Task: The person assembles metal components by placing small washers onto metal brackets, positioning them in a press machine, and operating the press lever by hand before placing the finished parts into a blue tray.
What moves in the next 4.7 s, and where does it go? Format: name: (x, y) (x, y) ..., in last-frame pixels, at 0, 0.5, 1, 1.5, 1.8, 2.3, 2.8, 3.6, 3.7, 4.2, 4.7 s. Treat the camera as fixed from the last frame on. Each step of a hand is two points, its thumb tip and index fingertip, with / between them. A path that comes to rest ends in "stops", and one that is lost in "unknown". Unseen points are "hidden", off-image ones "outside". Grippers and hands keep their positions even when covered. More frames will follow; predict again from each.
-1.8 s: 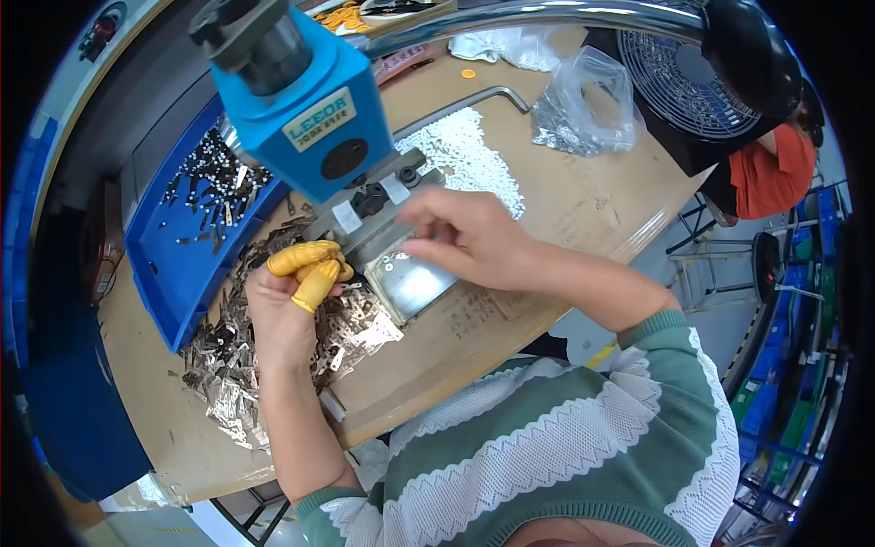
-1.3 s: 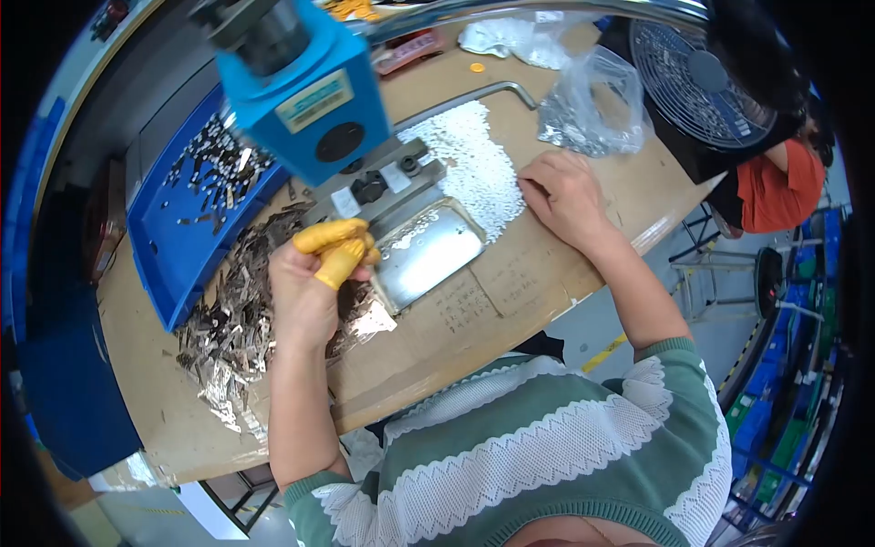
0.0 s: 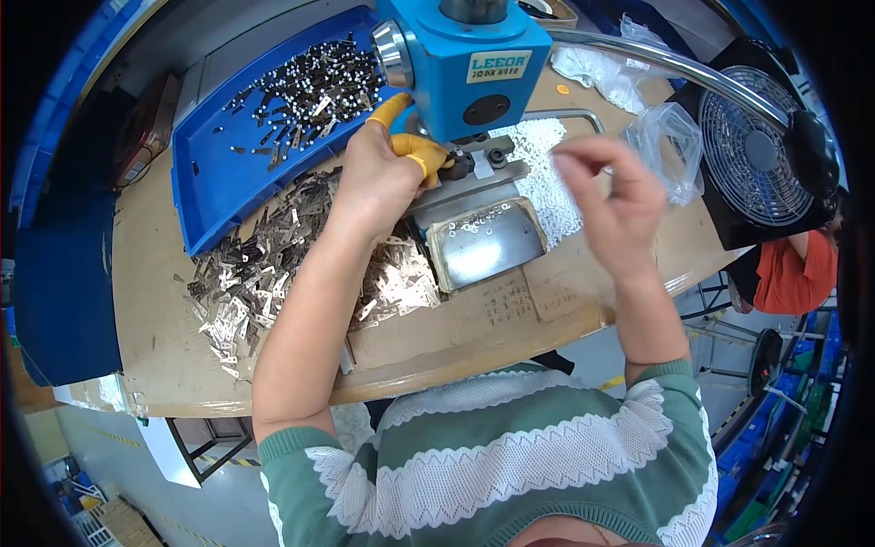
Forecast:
chrome press lever with black knob: (704, 75) (687, 126) (597, 169) (715, 77) (715, 77) (715, 77) (715, 77) (715, 77) (715, 77) (667, 146) (709, 72)
flat metal bracket: (448, 160) (444, 154) (443, 158) (320, 107) hidden hidden hidden hidden hidden hidden hidden
flat metal bracket: hidden hidden hidden hidden hidden hidden (457, 229) (456, 212) (448, 186) (445, 153) (327, 107)
left hand: (432, 161)/(406, 110) (426, 141)/(406, 109) (430, 140)/(416, 112) (349, 172)/(326, 128) (360, 207)/(362, 166) (383, 198)/(381, 180) (446, 232)/(453, 218) (441, 202)/(417, 153) (439, 177)/(414, 132) (428, 146)/(405, 110) (342, 122)/(287, 85)
right hand: (565, 166)/(568, 146) (803, 290)/(806, 205) (692, 279)/(671, 275) (509, 276)/(512, 246) (485, 195)/(484, 193) (478, 174)/(482, 154) (597, 203)/(597, 201) (481, 212)/(479, 200) (505, 198)/(503, 182) (784, 301)/(762, 254) (493, 274)/(497, 232)

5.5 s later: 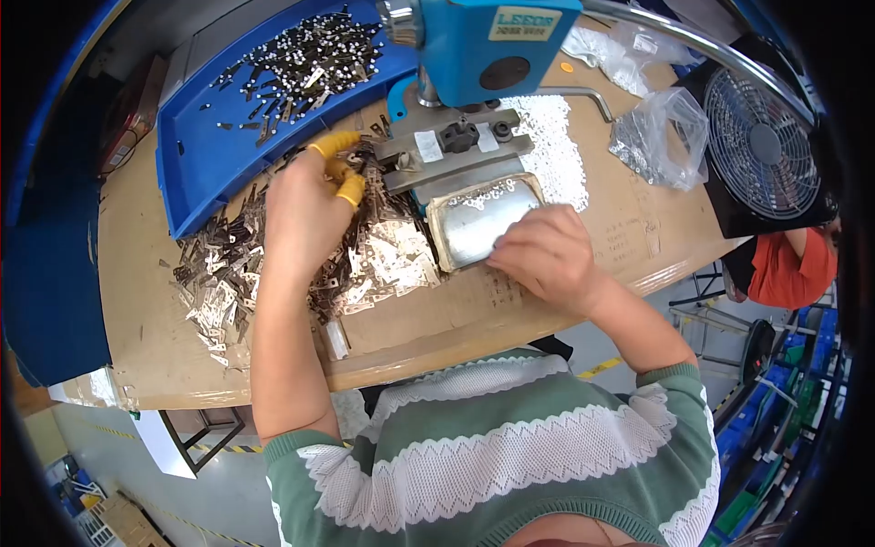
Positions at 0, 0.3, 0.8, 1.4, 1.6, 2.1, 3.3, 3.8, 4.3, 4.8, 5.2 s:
chrome press lever with black knob: (727, 56) (727, 56) (727, 56) (727, 56) (727, 56) (727, 56) (679, 129) (731, 63) stops
flat metal bracket: hidden (381, 170) (384, 166) (481, 258) (488, 229) (470, 193) (446, 127) hidden hidden hidden hidden
left hand: (350, 184)/(352, 144) (370, 183)/(373, 138) (367, 178)/(369, 157) (478, 270)/(479, 244) (479, 242)/(480, 202) (465, 200)/(453, 148) (427, 115)/(414, 81) (333, 69)/(338, 48) (435, 189)/(433, 170) (426, 176)/(423, 160) (431, 189)/(432, 168)
right hand: (501, 258)/(504, 244) (477, 137)/(480, 129) (474, 136)/(476, 122) (522, 260)/(519, 242) (597, 213)/(602, 209) (574, 191)/(574, 187) (798, 292)/(778, 225) (526, 237)/(533, 202) (518, 251)/(524, 228) (470, 117)/(473, 123) (546, 180)/(547, 168)

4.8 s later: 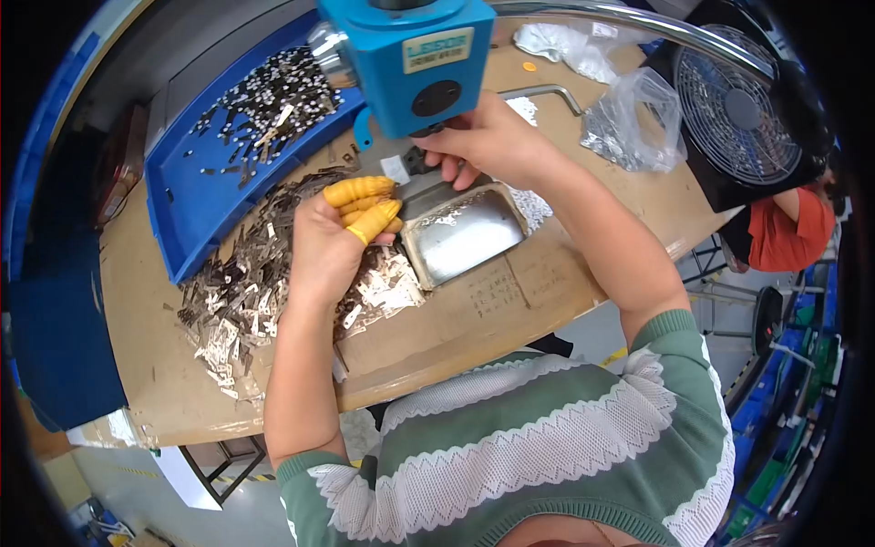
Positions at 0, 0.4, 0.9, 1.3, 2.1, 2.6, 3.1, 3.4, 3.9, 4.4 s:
flat metal bracket: (396, 196) (408, 208) (437, 217) (428, 207) (405, 146) (411, 147) hidden hidden hidden hidden
left hand: (392, 202)/(388, 187) (398, 214)/(397, 194) (426, 223)/(424, 202) (420, 223)/(411, 181) (391, 138)/(364, 102) (387, 143)/(354, 102) (331, 238)/(317, 196) (325, 228)/(329, 205) (347, 207)/(339, 162) (342, 193)/(335, 183)
right hand: (424, 139)/(430, 144) (510, 188)/(510, 176) (569, 180)/(569, 175) (454, 201)/(453, 193) (775, 145)/(771, 83) (626, 212)/(616, 186) (519, 225)/(508, 216) (489, 257)/(489, 228) (443, 163)/(442, 159) (448, 165)/(450, 150)

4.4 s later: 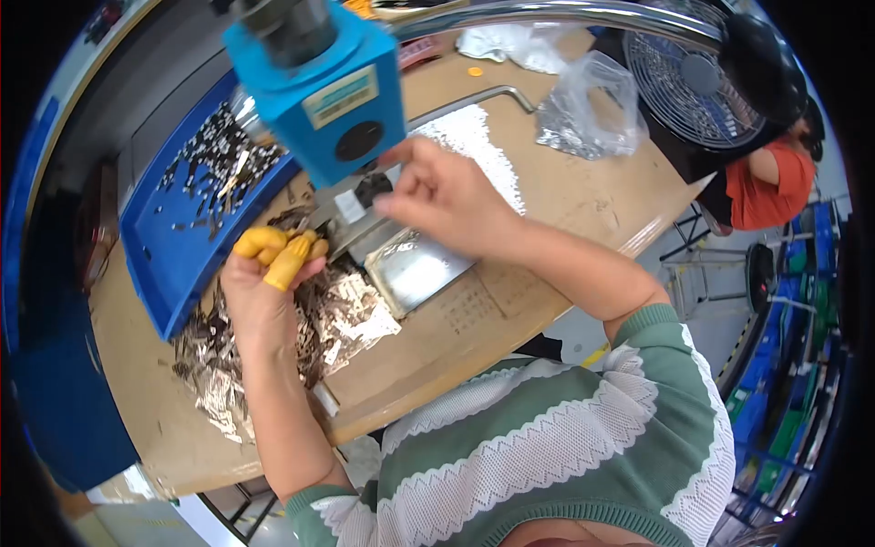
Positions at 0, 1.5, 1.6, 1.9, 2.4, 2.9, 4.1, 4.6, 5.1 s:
chrome press lever with black knob: (643, 19) (643, 19) (643, 19) (643, 19) (563, 119) (615, 8) stops
flat metal bracket: (314, 232) (383, 237) (386, 237) (370, 201) (357, 182) hidden hidden hidden hidden
left hand: (298, 240)/(291, 231) (376, 253)/(338, 196) (378, 251)/(340, 195) (354, 207)/(334, 163) (335, 179)/(320, 145) (262, 192)/(213, 165) (286, 260)/(277, 240) (324, 243)/(307, 209) (314, 246)/(297, 208)
right hand: (394, 196)/(395, 179) (399, 228)/(397, 218) (401, 227)/(397, 218) (420, 207)/(418, 193) (721, 242)/(690, 215) (459, 282)/(454, 265) (463, 265)/(461, 251) (392, 204)/(395, 199) (381, 195)/(384, 179)

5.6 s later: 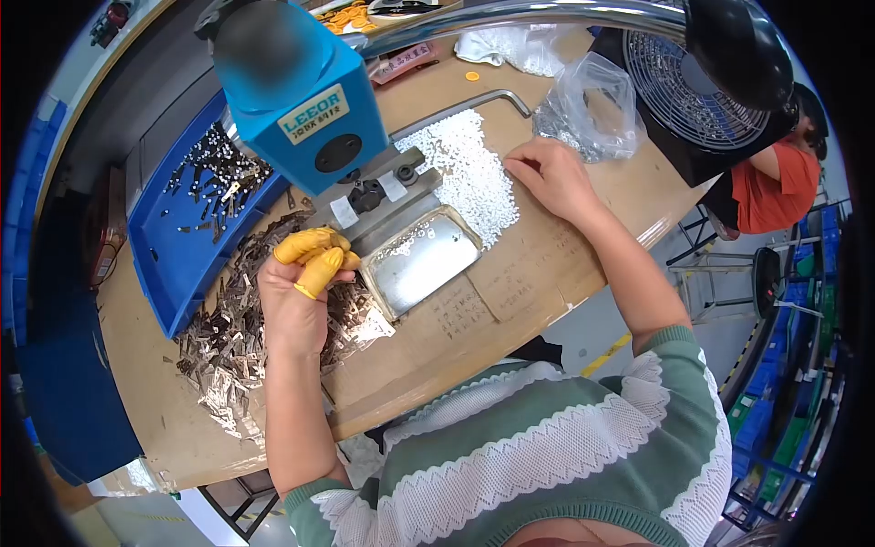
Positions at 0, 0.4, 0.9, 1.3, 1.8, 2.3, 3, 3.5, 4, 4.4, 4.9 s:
chrome press lever with black knob: (622, 11) (622, 11) (622, 11) (622, 11) (575, 97) (610, 7) stops
flat metal bracket: (349, 249) (353, 237) (356, 246) (360, 232) (347, 189) hidden hidden hidden hidden hidden hidden
left hand: (334, 255)/(329, 234) (348, 254)/(342, 227) (351, 264)/(324, 214) (342, 230)/(331, 186) (320, 190)/(314, 154) (244, 177)/(196, 148) (275, 264)/(269, 248) (280, 277)/(276, 261) (278, 251)/(262, 221) (287, 254)/(274, 216) (288, 263)/(285, 247)
right hand: (517, 167)/(521, 165) (459, 183)/(462, 177) (371, 239)/(371, 229) (393, 225)/(392, 213) (762, 242)/(735, 178) (642, 514)/(744, 453) (499, 457)/(488, 449) (443, 292)/(437, 274) (360, 192)/(362, 184) (370, 193)/(364, 191) (417, 268)/(420, 261)

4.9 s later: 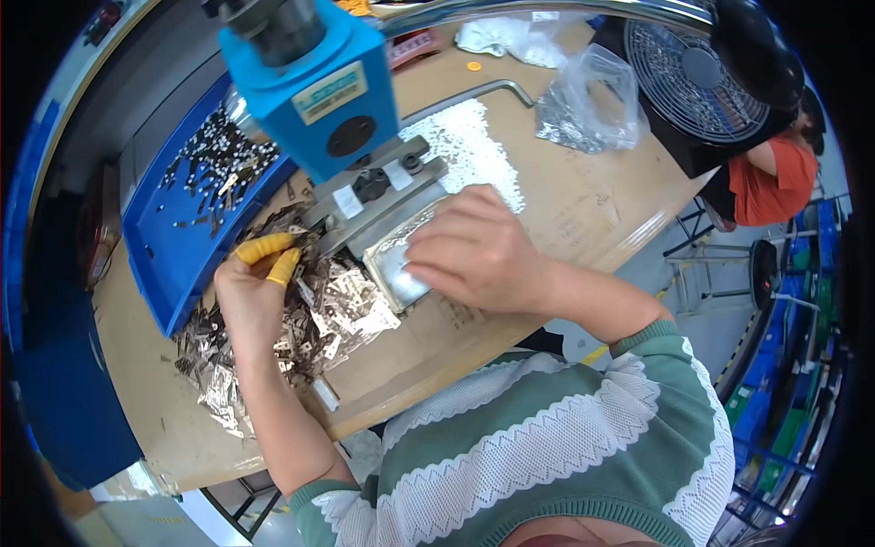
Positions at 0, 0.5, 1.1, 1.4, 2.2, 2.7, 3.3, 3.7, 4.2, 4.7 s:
chrome press lever with black knob: (636, 7) (636, 7) (636, 7) (636, 7) (636, 7) (608, 5) (534, 123) (617, 2) stops
flat metal bracket: (302, 242) (300, 236) (347, 235) (357, 238) (348, 209) (344, 182) (351, 177) hidden hidden hidden
flat metal bracket: hidden hidden hidden hidden hidden hidden hidden hidden (327, 218) (353, 241)
left hand: (290, 255)/(287, 239) (286, 250)/(288, 236) (324, 242)/(318, 209) (343, 251)/(327, 204) (331, 208)/(319, 169) (322, 175)/(309, 143) (327, 184)/(326, 164) (264, 212)/(262, 198) (316, 229)/(323, 212) (344, 246)/(345, 226)
right hand: (426, 258)/(430, 250) (518, 153)/(516, 149) (463, 172)/(464, 167) (381, 230)/(377, 222) (429, 200)/(428, 189) (786, 177)/(738, 13) (612, 267)/(577, 197) (462, 270)/(455, 247) (364, 165)/(366, 171) (466, 180)/(465, 168)

